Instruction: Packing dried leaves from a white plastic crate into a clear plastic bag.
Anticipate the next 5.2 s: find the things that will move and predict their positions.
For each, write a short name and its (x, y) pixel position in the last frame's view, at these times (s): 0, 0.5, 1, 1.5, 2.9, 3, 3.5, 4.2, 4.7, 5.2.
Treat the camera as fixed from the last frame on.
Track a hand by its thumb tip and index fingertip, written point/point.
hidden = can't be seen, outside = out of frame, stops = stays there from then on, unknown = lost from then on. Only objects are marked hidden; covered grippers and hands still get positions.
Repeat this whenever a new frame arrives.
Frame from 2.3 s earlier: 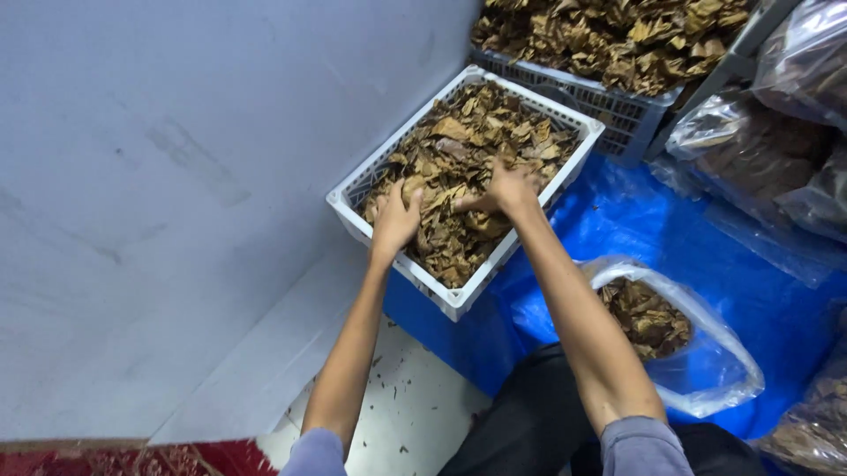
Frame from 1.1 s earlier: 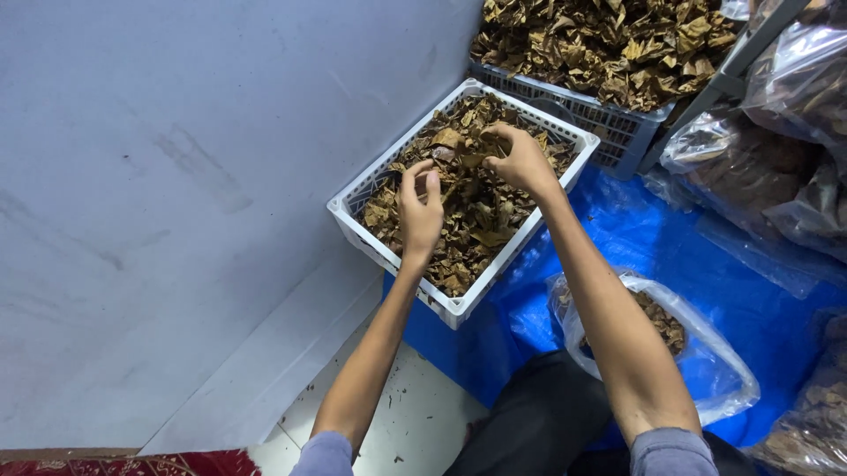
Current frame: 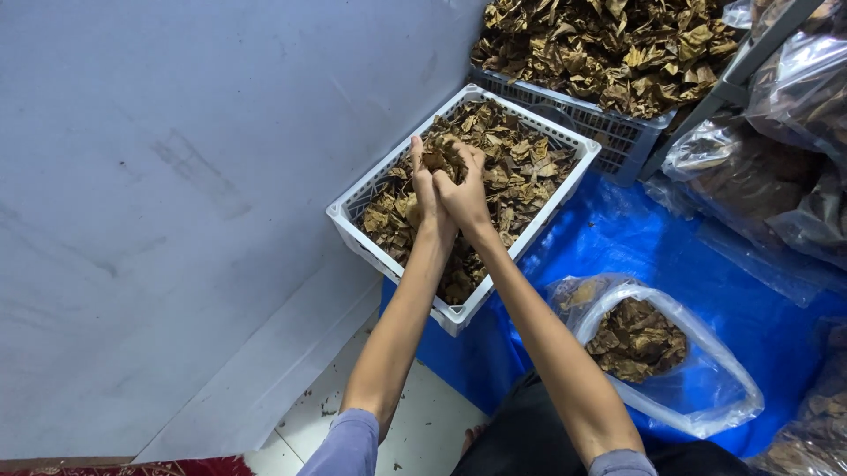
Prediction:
handful of dried leaves: (443, 159) (509, 202) (686, 340) (663, 333) hidden hidden hidden hidden hidden hidden
left hand: (417, 134)/(442, 141) (481, 191)/(490, 179) (629, 296)/(626, 288) (657, 284)/(639, 291) (636, 262)/(667, 284) (624, 260)/(661, 284) (617, 256)/(646, 281) (455, 255)/(472, 216) (429, 200)/(407, 187) (419, 209)/(416, 187)
right hand: (428, 180)/(431, 152) (499, 225)/(510, 189) (669, 344)/(689, 320) (678, 312)/(701, 322) (689, 344)/(683, 320) (656, 362)/(657, 318) (657, 366)/(639, 316) (607, 308)/(587, 266) (472, 160)/(484, 164) (471, 196)/(468, 183)

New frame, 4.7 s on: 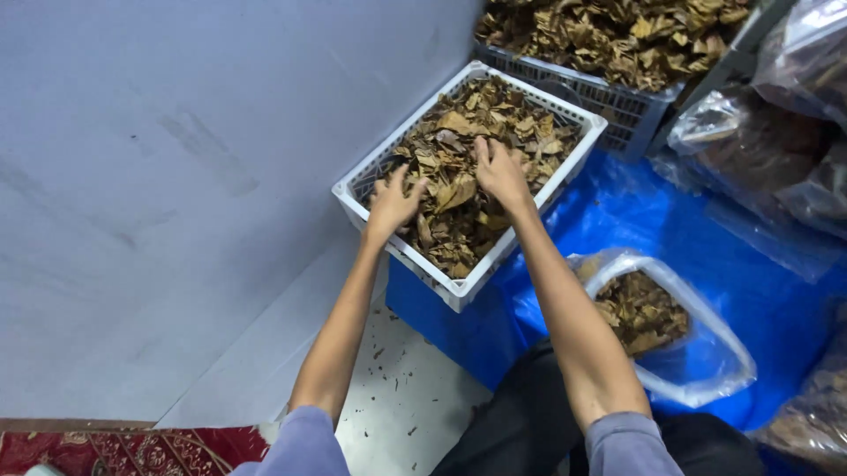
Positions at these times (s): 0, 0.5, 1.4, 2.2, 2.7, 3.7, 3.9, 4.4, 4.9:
handful of dried leaves: hidden (449, 188) (485, 163) (589, 246) (643, 312) (643, 306) hidden hidden hidden
left hand: (430, 179)/(409, 167) (421, 190)/(418, 167) (440, 140)/(446, 147) (557, 236)/(569, 233) (630, 265)/(632, 270) (613, 306)/(608, 299) (629, 318)/(623, 302) (599, 302)/(554, 263) (592, 297)/(597, 270)
right hand: (473, 138)/(487, 142) (474, 177)/(472, 163) (502, 100)/(518, 97) (591, 247)/(598, 231) (682, 297)/(679, 289) (640, 318)/(647, 319) (639, 317)/(644, 305) (627, 324)/(627, 297) (612, 324)/(580, 307)

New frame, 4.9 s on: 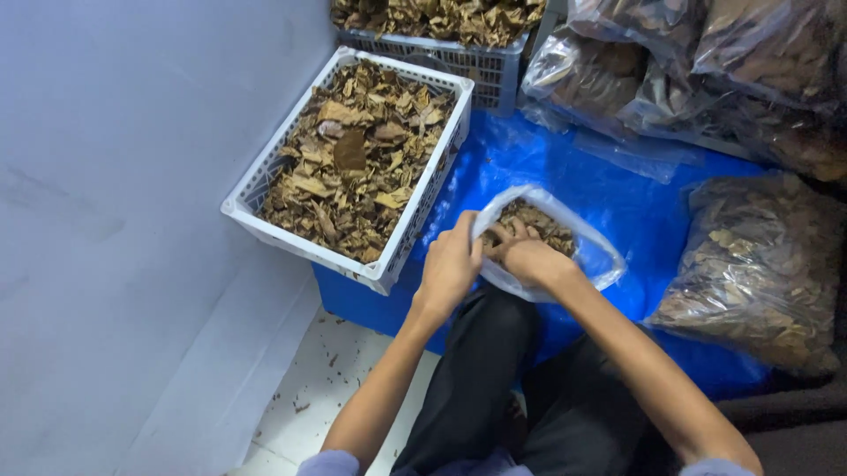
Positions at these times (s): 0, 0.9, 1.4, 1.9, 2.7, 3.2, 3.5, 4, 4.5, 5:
open clear plastic bag: (544, 243) (555, 250) (552, 249) (547, 261) (542, 255) stops
handful of dried leaves: hidden hidden hidden hidden hidden (340, 188) (338, 182) (324, 172) (332, 173) (322, 172)
left hand: (477, 242)/(478, 219) (488, 247)/(492, 224) (482, 238)/(488, 218) (489, 259)/(474, 224) (306, 215)/(303, 180) (312, 203)/(322, 177) (313, 191)/(317, 166) (273, 145)/(303, 146) (295, 154)/(316, 146) (297, 159)/(327, 154)
right hand: (516, 268)/(489, 259) (507, 254)/(495, 248) (528, 266)/(506, 227) (519, 274)/(510, 238) (350, 239)/(350, 178) (361, 212)/(351, 187) (357, 187)/(351, 180) (335, 163)/(335, 146) (337, 169)/(333, 143) (312, 154)/(309, 153)

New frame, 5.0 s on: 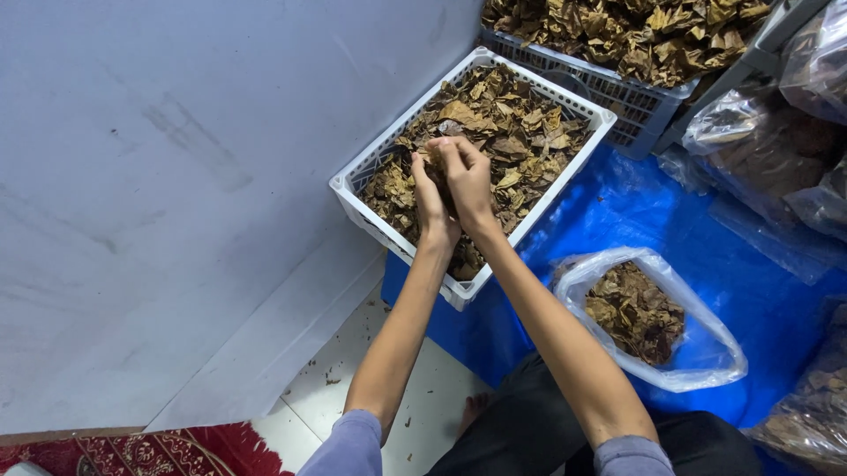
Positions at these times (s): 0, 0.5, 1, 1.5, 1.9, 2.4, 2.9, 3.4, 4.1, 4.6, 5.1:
open clear plastic bag: (646, 317) (646, 317) (646, 317) (646, 317) (646, 317) (646, 317) (646, 317) (646, 317) (690, 331) (696, 320) (727, 336)
handful of dried leaves: (438, 172) (425, 181) (457, 179) (488, 190) (584, 231) (659, 322) (671, 312) hidden hidden hidden hidden
left hand: (418, 154)/(444, 153) (414, 159)/(435, 159) (426, 152)/(439, 149) (477, 155)/(482, 150) (583, 186)/(599, 185) (689, 279)/(668, 272) (667, 303)/(657, 290) (631, 294)/(647, 271) (679, 360)/(710, 349) (621, 316)/(620, 313) (626, 337)/(637, 328)
right hand: (434, 152)/(430, 149) (417, 158)/(421, 167) (489, 163)/(471, 155) (512, 169)/(495, 162) (610, 210)/(587, 200) (687, 310)/(663, 306) (700, 290)/(696, 284) (683, 328)/(703, 338) (754, 377)/(772, 374) (751, 364)/(750, 334) (699, 348)/(702, 312)

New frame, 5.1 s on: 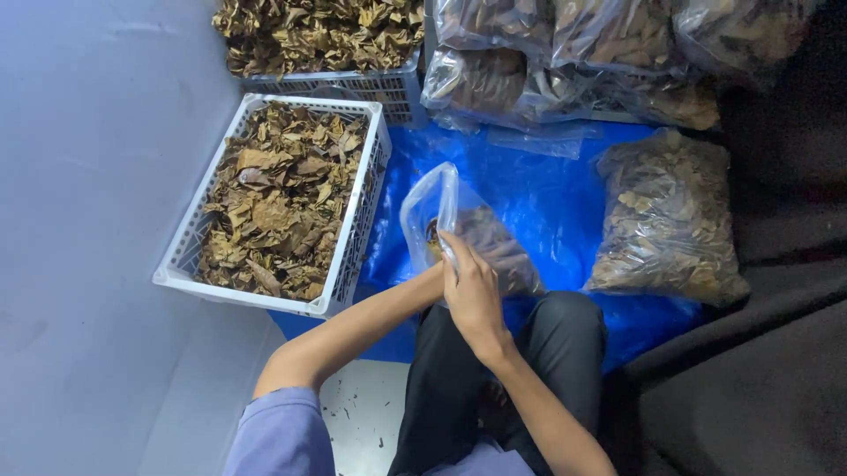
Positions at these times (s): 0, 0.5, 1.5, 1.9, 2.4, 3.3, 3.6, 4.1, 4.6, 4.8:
open clear plastic bag: (466, 235) (472, 228) (497, 245) (499, 251) (492, 248) (492, 254) stops
left hand: (470, 271)/(477, 259) (500, 257)/(504, 233) (460, 245)/(441, 202) (444, 252)/(432, 229) (431, 230)/(440, 217) (432, 235)/(434, 222) (349, 227)/(353, 221) (211, 226)/(196, 214) (205, 225)/(191, 218) (199, 222)/(191, 216)
right hand: (447, 256)/(438, 228) (511, 233)/(508, 206) (533, 254)/(547, 206) (487, 277)/(474, 259) (490, 274)/(455, 236) (465, 290)/(449, 250) (474, 276)/(460, 253) (288, 161)/(289, 149) (247, 188)/(268, 149) (216, 184)/(239, 143)

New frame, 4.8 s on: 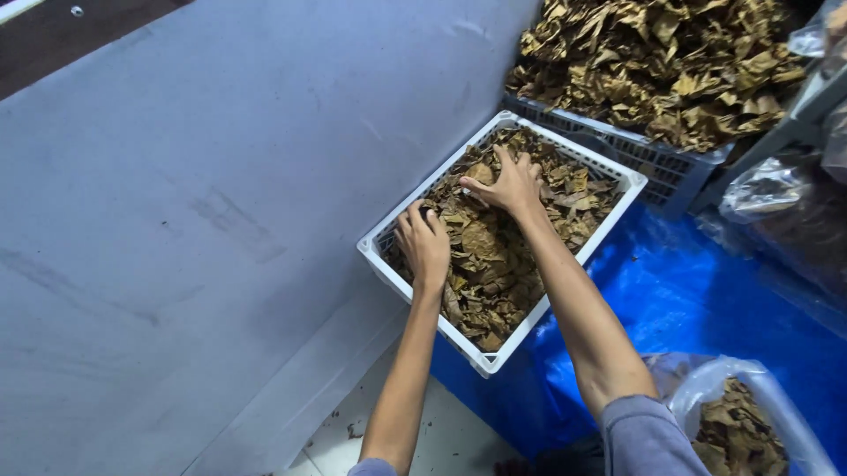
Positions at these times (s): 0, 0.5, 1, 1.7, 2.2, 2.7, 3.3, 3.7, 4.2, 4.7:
open clear plastic bag: (736, 423) (736, 423) (736, 423) (736, 423) (736, 423) (736, 423) (736, 423) (736, 423) (769, 434) (808, 446)
handful of dried leaves: hidden (457, 216) (478, 218) (492, 210) (491, 212) (629, 281) (725, 411) (736, 408) hidden hidden
left hand: (430, 210)/(423, 199) (423, 211)/(424, 199) (446, 205)/(453, 193) (456, 192)/(481, 186) (480, 194)/(504, 196) (577, 264)/(598, 271) (734, 362)/(758, 380) (764, 377)/(699, 328) (674, 401)/(686, 368) (719, 385)/(739, 358)
right hand: (460, 181)/(494, 148) (465, 190)/(467, 179) (484, 197)/(481, 186) (497, 181)/(499, 176) (498, 193)/(484, 187) (647, 288)/(641, 276) (762, 391)/(750, 376) (767, 407)/(751, 392) (681, 438)/(676, 424) (684, 401)/(685, 367)

